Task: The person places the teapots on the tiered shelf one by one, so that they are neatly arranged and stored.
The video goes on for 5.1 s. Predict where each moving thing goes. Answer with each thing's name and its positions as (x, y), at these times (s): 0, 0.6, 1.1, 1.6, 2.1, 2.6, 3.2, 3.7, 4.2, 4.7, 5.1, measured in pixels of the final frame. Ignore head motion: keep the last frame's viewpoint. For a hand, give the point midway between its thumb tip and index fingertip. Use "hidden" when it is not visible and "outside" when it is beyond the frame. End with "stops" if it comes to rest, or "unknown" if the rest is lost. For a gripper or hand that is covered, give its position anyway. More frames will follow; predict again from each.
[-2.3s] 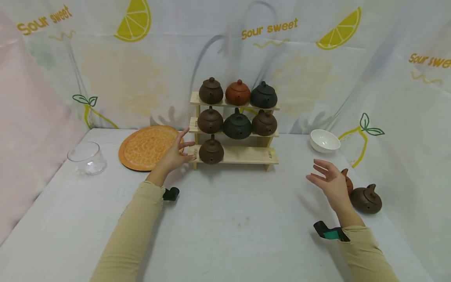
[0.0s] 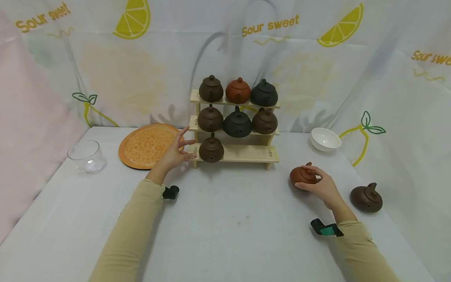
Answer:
red-brown clay teapot: (303, 177) (287, 169) (270, 166) (250, 162) (238, 154) stops
right hand: (297, 174) (281, 168) (263, 166) (242, 161) (229, 154) (233, 154) (236, 153) (251, 158) (274, 164) (295, 167) (310, 170)

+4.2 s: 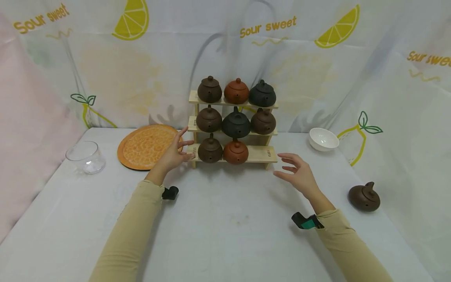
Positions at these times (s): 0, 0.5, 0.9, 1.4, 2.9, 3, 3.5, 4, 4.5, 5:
dark brown clay teapot: (364, 197) (364, 197) (364, 197) (364, 197) hidden (362, 198) (335, 190) (315, 179) (298, 171) (284, 161)
right hand: (273, 164) (294, 167) (308, 170) (328, 174) unknown

